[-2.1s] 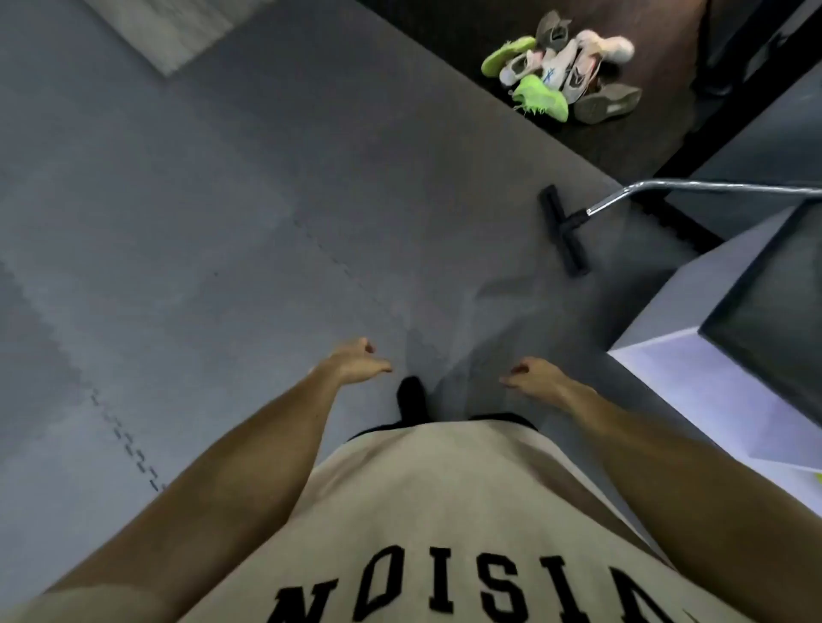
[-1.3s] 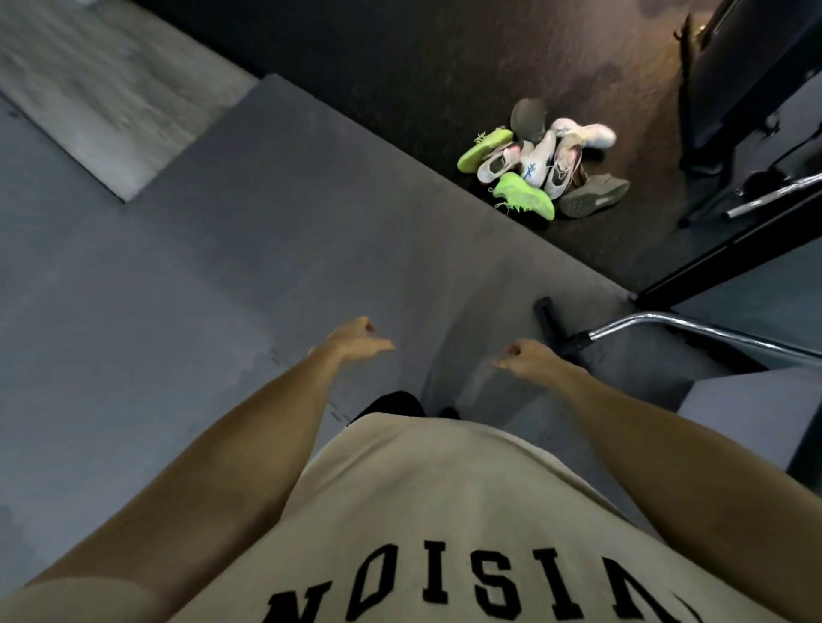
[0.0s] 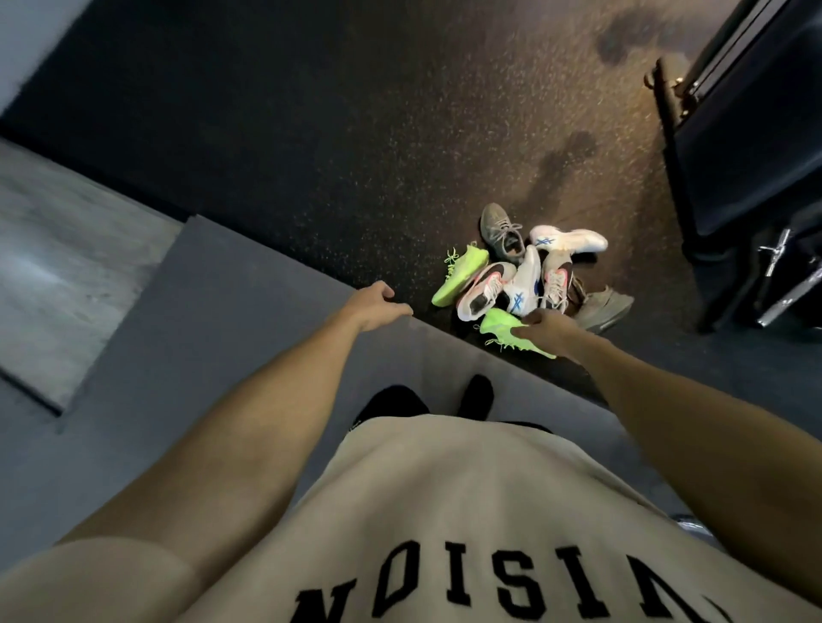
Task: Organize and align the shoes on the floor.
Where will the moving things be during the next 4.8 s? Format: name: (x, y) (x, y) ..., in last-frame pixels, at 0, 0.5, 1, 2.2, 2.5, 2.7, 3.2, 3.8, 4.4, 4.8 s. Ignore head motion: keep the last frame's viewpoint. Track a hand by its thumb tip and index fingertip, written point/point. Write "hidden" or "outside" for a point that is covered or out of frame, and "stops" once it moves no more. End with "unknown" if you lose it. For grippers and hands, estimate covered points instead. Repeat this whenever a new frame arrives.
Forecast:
neon green sneaker: (460, 275) (460, 275) (460, 275) (460, 282) (458, 275) (453, 255) (427, 212) (413, 216) (402, 237) (401, 240)
neon green sneaker: (511, 333) (511, 333) (511, 333) (519, 334) (522, 329) (528, 330) (534, 276) (483, 224) (434, 237) (427, 247)
left hand: (412, 306)/(392, 294) (402, 198)/(394, 190) (430, 196)/(424, 189) (482, 254)/(467, 251) (474, 249)/(468, 251) (469, 240)/(470, 236) (428, 228)/(433, 224) (400, 226)/(404, 230) (387, 247)/(392, 250) (389, 263)/(395, 257)
right hand: (508, 324)/(523, 321) (491, 235)/(508, 245) (502, 248)/(515, 259) (486, 318)/(487, 327) (499, 311)/(505, 321) (504, 310)/(514, 323) (493, 279)/(502, 282) (451, 244)/(459, 242) (416, 256)/(417, 254) (410, 262)/(411, 260)

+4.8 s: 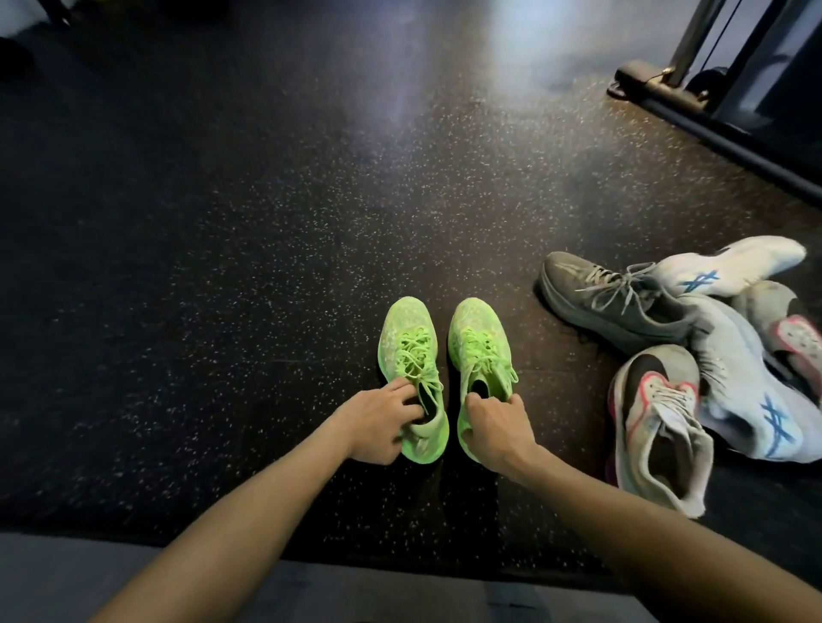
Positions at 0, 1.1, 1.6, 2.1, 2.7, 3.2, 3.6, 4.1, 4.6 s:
neon green sneaker: (412, 375) (377, 374) stops
neon green sneaker: (482, 370) (438, 378) (442, 373) stops
white sneaker with pink and black trim: (660, 426) (660, 426) (660, 426) (660, 426) (660, 426) (651, 431) (650, 418) (570, 334) (517, 371)
white sneaker with pink and black trim: (790, 334) (790, 334) (790, 334) (790, 334) (812, 359) (799, 362) outside (750, 276) (588, 335)
left hand: (414, 444)/(420, 420) (439, 420)/(409, 392) (594, 367)/(574, 320) (721, 408)/(691, 345) (737, 498)/(685, 431) (717, 539)/(667, 493) (685, 520)/(658, 503) (621, 432)/(592, 423) (559, 460)/(530, 451)
right hand: (466, 420)/(470, 414) (433, 414)/(446, 396) (624, 340)/(644, 300) outside outside outside outside (806, 378)/(800, 353) (634, 429)/(632, 413)

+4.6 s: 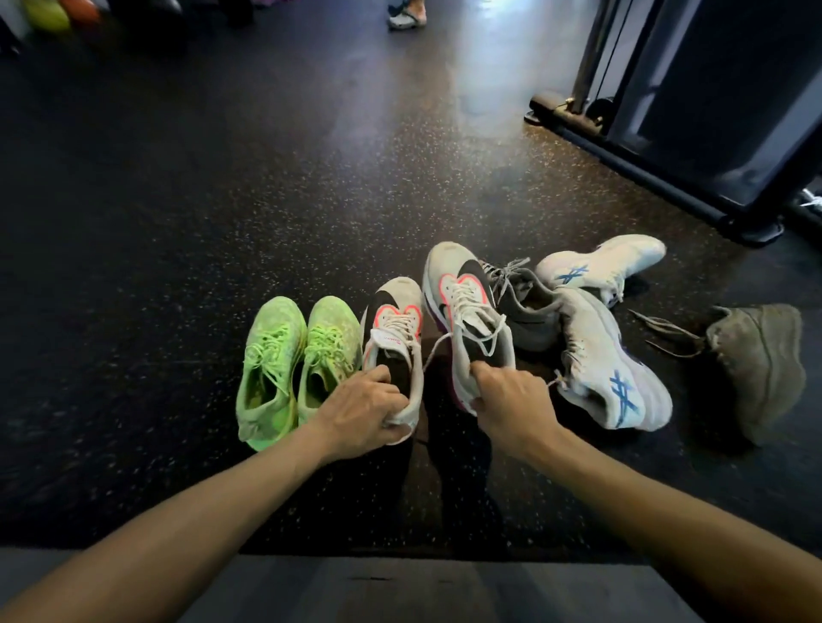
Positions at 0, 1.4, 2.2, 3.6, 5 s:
white sneaker with pink and black trim: (394, 356) (398, 377) (400, 366) stops
white sneaker with pink and black trim: (469, 324) (453, 376) (457, 382) stops
white sneaker with blue logo: (609, 364) (609, 364) (609, 364) (619, 342) (712, 343)
white sneaker with blue logo: (600, 265) (600, 265) (600, 265) (600, 265) (630, 290)
gray sneaker: (520, 303) (520, 303) (520, 303) (487, 278) (463, 273)
left hand: (411, 430)/(387, 423) (442, 392)/(408, 383) (533, 338)/(518, 323) (545, 313)/(544, 291) (597, 275)/(589, 273)
right hand: (478, 397)/(478, 383) (427, 403)/(451, 394) (574, 361)/(590, 333) (617, 355)/(630, 344) (741, 345)/(747, 346)

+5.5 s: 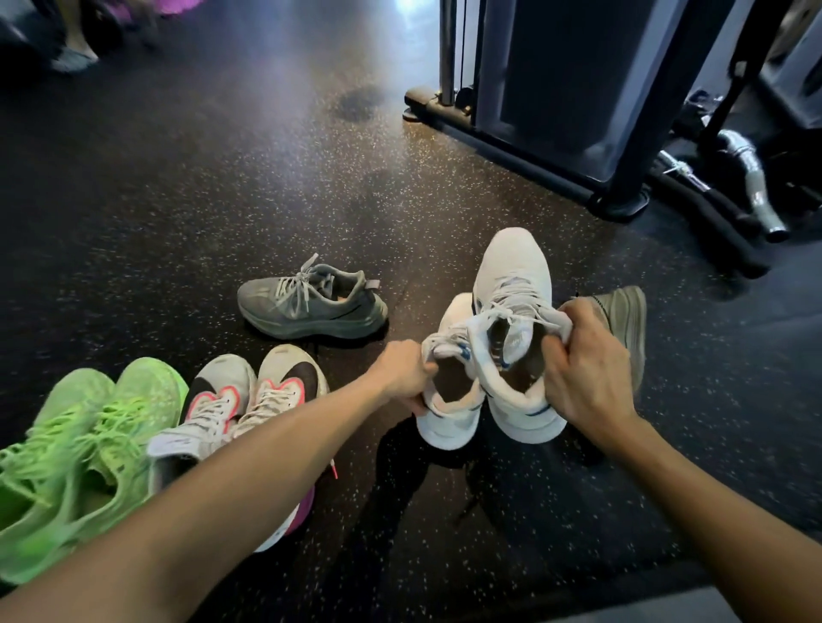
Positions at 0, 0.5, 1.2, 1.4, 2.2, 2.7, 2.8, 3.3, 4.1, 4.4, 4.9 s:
white sneaker with blue logo: (518, 334) (492, 330) (378, 310) (348, 327) (352, 428) (354, 450) (351, 452) (351, 444) stops
white sneaker with blue logo: (451, 372) (440, 394) (440, 394) (440, 394) (448, 393) (422, 437) (417, 441) (425, 436) stops
gray sneaker: (312, 303) (312, 303) (312, 303) (312, 303) (312, 303) (312, 303) (312, 303) (312, 303) (312, 303) (308, 301) (337, 295)
gray sneaker: (616, 334) (616, 334) (616, 334) (616, 334) (616, 334) (616, 334) (616, 334) (616, 334) (616, 334) (616, 334) (634, 380)
left hand: (430, 366)/(421, 381) (426, 341)/(434, 327) (354, 345)/(339, 348) (319, 329)/(311, 341) (319, 431)/(321, 423) (323, 453)/(324, 452) (323, 454)/(324, 458) (308, 385)/(320, 370) (363, 309)/(348, 291) (376, 295)/(355, 294) (385, 300)/(379, 300)
right hand: (550, 330)/(555, 331) (528, 314)/(534, 316) (398, 291)/(416, 291) (420, 283)/(433, 288) (466, 405)/(482, 401) (442, 449)/(449, 445) (434, 457)/(442, 453) (454, 363)/(466, 353) (428, 278)/(423, 263) (518, 289)/(523, 273) (605, 319)/(609, 311)

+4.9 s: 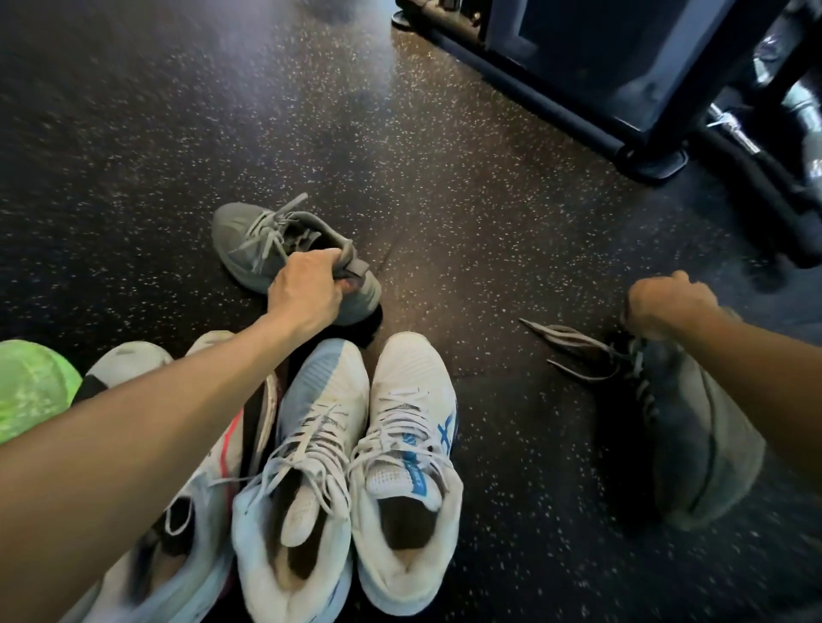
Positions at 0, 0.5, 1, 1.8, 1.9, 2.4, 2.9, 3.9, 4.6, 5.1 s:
gray sneaker: (295, 263) (428, 234) (571, 383) (534, 457) (533, 458) (537, 468) (526, 469) (526, 469) (526, 444) (527, 400)
gray sneaker: (696, 417) (816, 447) outside (674, 492) (666, 489) (659, 493) (650, 520) (639, 470) (634, 465) (688, 429)
left hand: (361, 277)/(353, 276) (462, 288)/(456, 293) (570, 453)/(591, 463) (550, 547)/(545, 533) (559, 552)/(548, 535) (557, 550)/(551, 502) (446, 525)/(424, 456) outside/(404, 558) (599, 595)/(571, 535) (605, 506)/(579, 488)
right hand: (641, 315)/(644, 304) (821, 326)/outside outside (690, 520)/(667, 516) (682, 526)/(659, 524) (672, 506)/(665, 504) (606, 473)/(607, 432) (566, 599)/(570, 501) (653, 544)/(643, 519) (696, 524)/(699, 508)

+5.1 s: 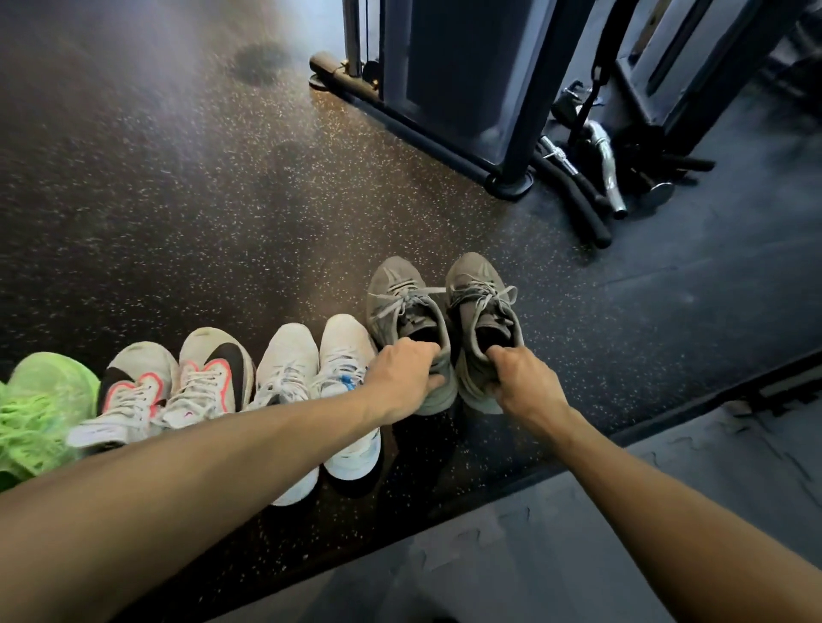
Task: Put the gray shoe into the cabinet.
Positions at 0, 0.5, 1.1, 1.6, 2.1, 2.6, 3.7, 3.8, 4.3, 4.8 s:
gray sneaker: (410, 334) outside hidden hidden hidden hidden hidden hidden hidden hidden
gray sneaker: (484, 331) outside hidden hidden hidden hidden hidden hidden hidden hidden
left hand: (443, 372)/(431, 366) outside unknown
right hand: (494, 379)/(492, 369) outside unknown

